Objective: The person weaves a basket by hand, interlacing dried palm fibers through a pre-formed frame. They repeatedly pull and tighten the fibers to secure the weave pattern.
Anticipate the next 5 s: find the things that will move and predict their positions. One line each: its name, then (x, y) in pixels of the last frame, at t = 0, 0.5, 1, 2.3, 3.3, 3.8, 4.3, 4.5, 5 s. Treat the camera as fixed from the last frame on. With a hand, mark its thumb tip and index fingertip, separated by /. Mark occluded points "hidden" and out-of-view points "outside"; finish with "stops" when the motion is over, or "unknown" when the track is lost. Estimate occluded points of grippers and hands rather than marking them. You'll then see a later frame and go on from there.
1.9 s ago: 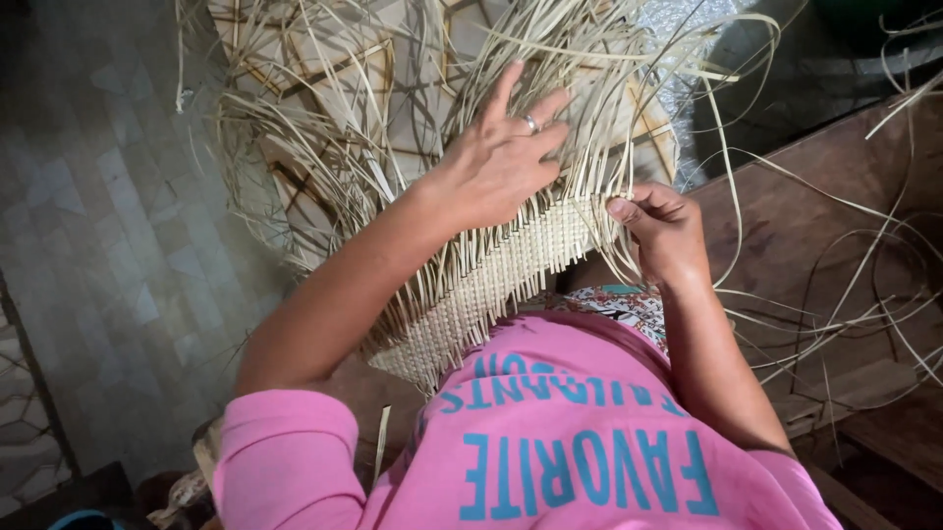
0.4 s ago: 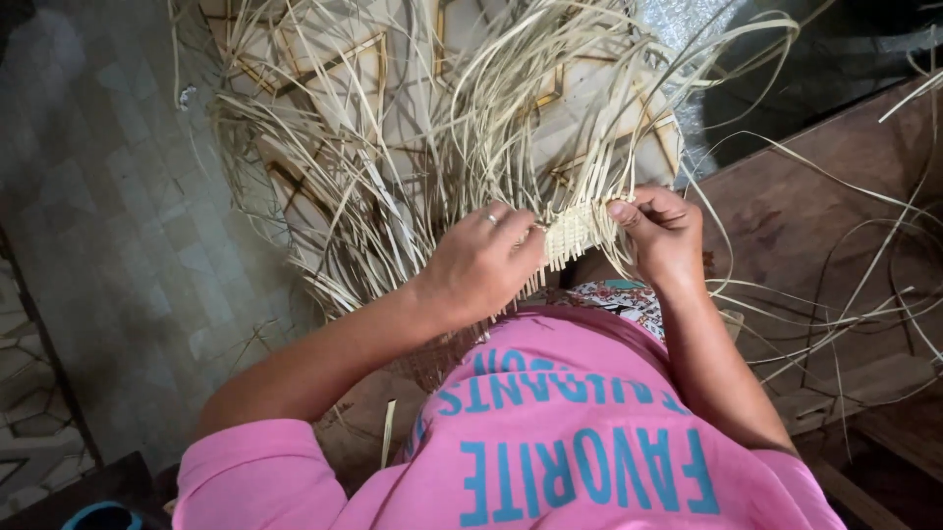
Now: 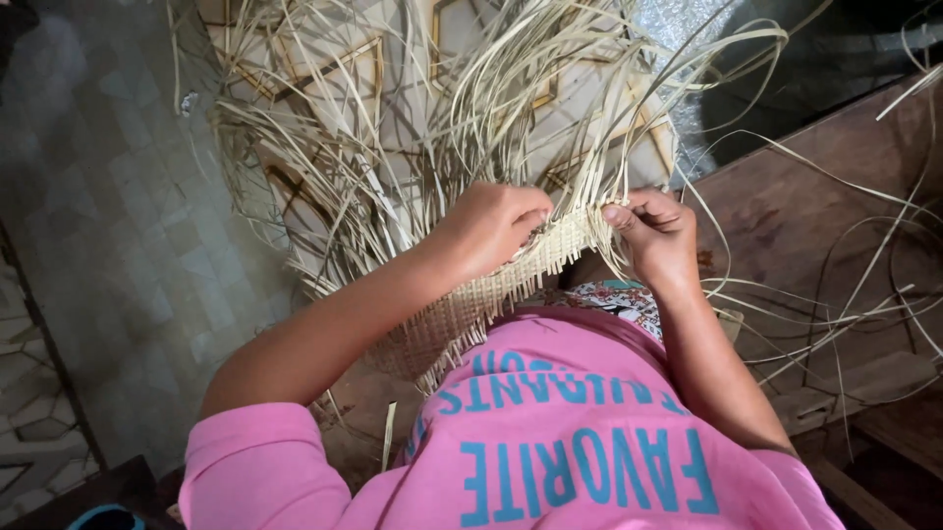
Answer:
left hand: (538, 219)/(550, 219) (551, 219)/(553, 219) (538, 218)/(547, 221) (545, 221)/(539, 220) (530, 189)/(542, 179) (570, 191)/(509, 219) (537, 233)/(531, 227) (535, 254)/(542, 245) (547, 273)/(562, 253)

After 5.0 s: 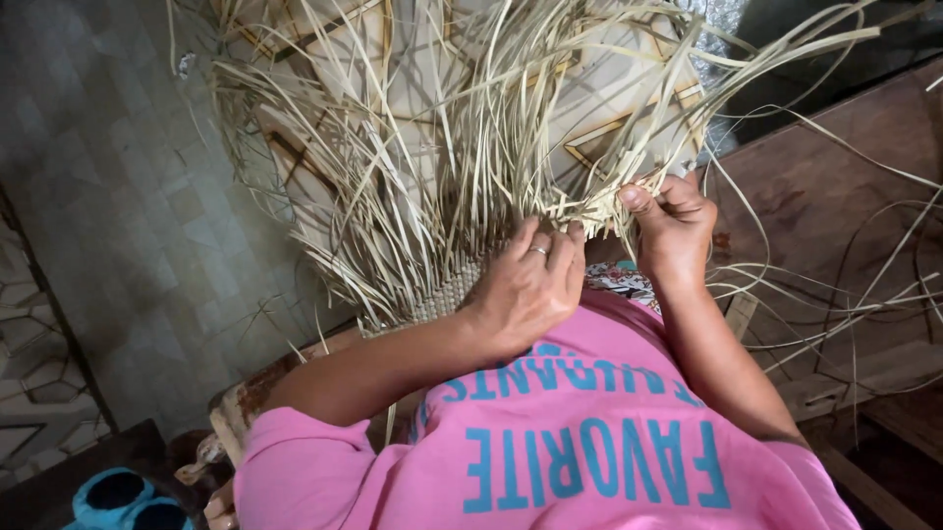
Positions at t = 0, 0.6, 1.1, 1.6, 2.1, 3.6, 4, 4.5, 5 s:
left hand: (562, 252)/(578, 232) (527, 170)/(543, 177) (566, 158)/(569, 164) (553, 195)/(556, 197) (563, 186)/(562, 188) (569, 245)/(563, 260) (551, 240)/(554, 258) (540, 260)/(548, 259) (537, 326)/(574, 329)
right hand: (619, 181)/(634, 181) (628, 187)/(639, 175) (627, 204)/(626, 175) (583, 179)/(580, 174) (586, 178)/(587, 166) (573, 200)/(558, 191) (576, 225)/(560, 205) (542, 275)/(547, 199) (536, 282)/(541, 273)

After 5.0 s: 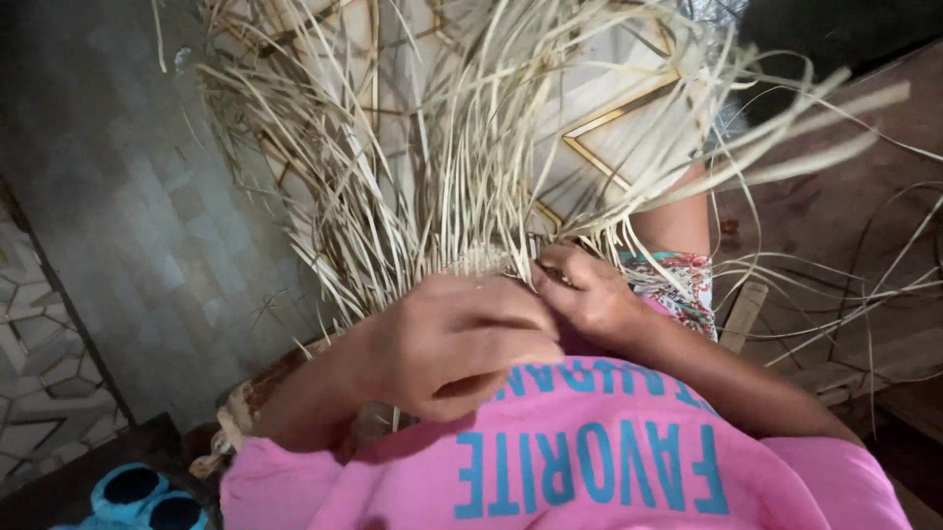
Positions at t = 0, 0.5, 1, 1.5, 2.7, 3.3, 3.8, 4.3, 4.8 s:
partly woven palm fiber basket panel with loose strands: (479, 265) (477, 270) (483, 265) (485, 262) (503, 254) stops
left hand: (518, 341)/(558, 342) (556, 210)/(551, 240) (557, 210)/(560, 219) (555, 198)/(555, 212) (535, 193)/(543, 189) (535, 203)/(532, 196) (545, 203)/(550, 188) (567, 223)/(553, 195) (568, 225)/(574, 224)
right hand: (531, 280)/(537, 269) (547, 273)/(549, 261) (553, 262)/(547, 254) (550, 256)/(538, 245) (623, 178)/(628, 177) (611, 187)/(621, 188) (611, 179)/(622, 174) (605, 183)/(621, 173) (604, 189)/(628, 176)

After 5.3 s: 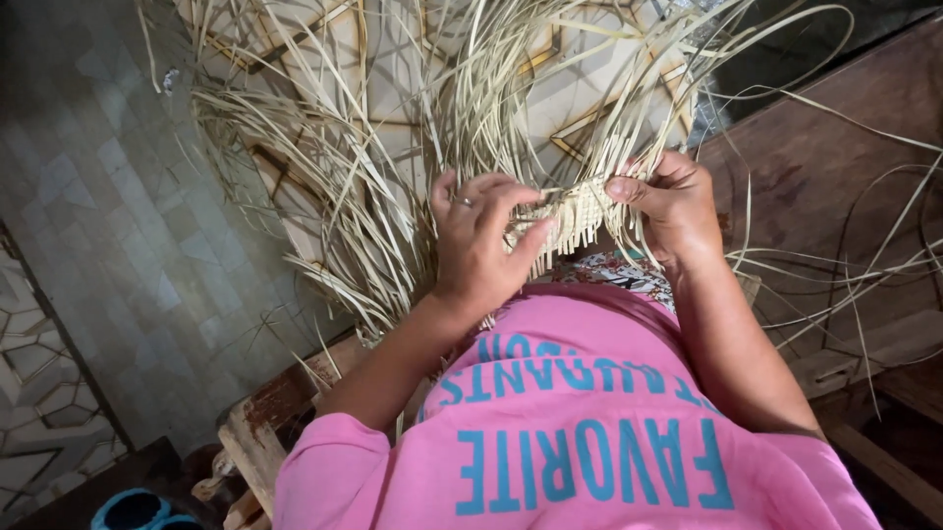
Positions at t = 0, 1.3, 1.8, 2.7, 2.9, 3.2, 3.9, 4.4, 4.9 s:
left hand: (554, 217)/(542, 199) (557, 191)/(570, 193) (545, 194)/(549, 203) (546, 198)/(547, 200) (544, 201)/(544, 202) (542, 202)/(542, 204) (539, 205)/(539, 206) (536, 207)/(537, 209) (534, 211)/(537, 208)
right hand: (611, 181)/(627, 170) (612, 195)/(632, 180) (607, 190)/(625, 177) (607, 195)/(615, 193) (605, 193)/(614, 190) (605, 186)/(612, 182) stops

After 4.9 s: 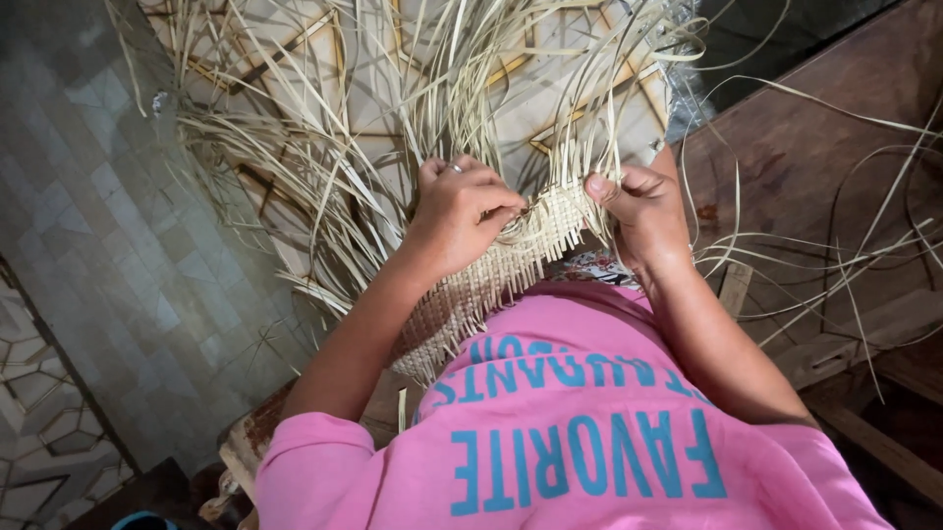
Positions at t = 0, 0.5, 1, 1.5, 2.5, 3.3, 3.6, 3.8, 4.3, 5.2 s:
partly woven palm fiber basket panel with loose strands: (492, 271) (493, 273) (492, 277) (481, 279) (479, 281) (474, 279) (478, 280) (484, 276) (492, 270) (493, 276)
left hand: (517, 216)/(518, 213) (521, 213)/(525, 207) (517, 216)/(529, 209) (529, 246)/(523, 243) (531, 249)/(535, 257) (526, 227)/(526, 243) (533, 216)/(542, 233) (529, 205)/(532, 218) (509, 207)/(527, 220) (545, 207)/(543, 209)
right hand: (590, 182)/(595, 176) (588, 208)/(594, 190) (589, 202)/(593, 175) (600, 213)/(607, 186) (605, 218)/(613, 197) (595, 220)/(601, 195) (595, 211)/(604, 181) (589, 216)/(595, 186) (577, 207)/(599, 180) (574, 207)/(597, 186)

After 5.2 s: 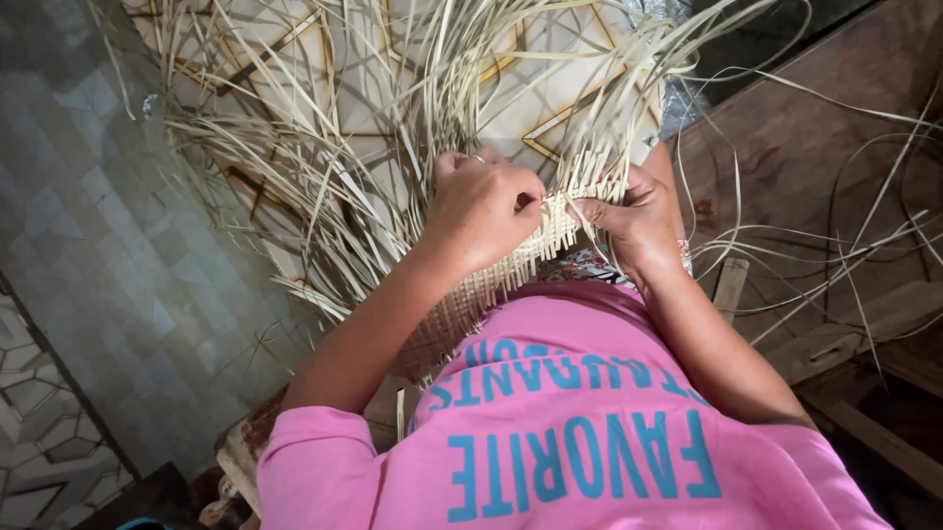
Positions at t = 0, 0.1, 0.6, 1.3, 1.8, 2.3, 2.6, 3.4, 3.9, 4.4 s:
partly woven palm fiber basket panel with loose strands: (486, 277) (489, 276) (489, 283) (490, 280) (489, 282) (487, 276) (483, 278) (493, 279) (494, 278) (484, 257)
left hand: (537, 206)/(536, 207) (538, 205)/(536, 207) (532, 207)/(535, 219) (531, 211)/(528, 208) (524, 215)/(532, 202) (535, 238)/(525, 216) (528, 242)/(532, 227) (518, 218)/(530, 221) (511, 221)/(522, 228) (526, 180)/(535, 171)
right hand: (567, 205)/(590, 183) (569, 203)/(587, 185) (565, 202)/(582, 184) (570, 203)/(582, 181) (576, 202)/(585, 179) (581, 214)/(593, 189) (584, 213)/(595, 192) (565, 211)/(585, 177) (564, 209)/(584, 177) (557, 172)/(578, 139)

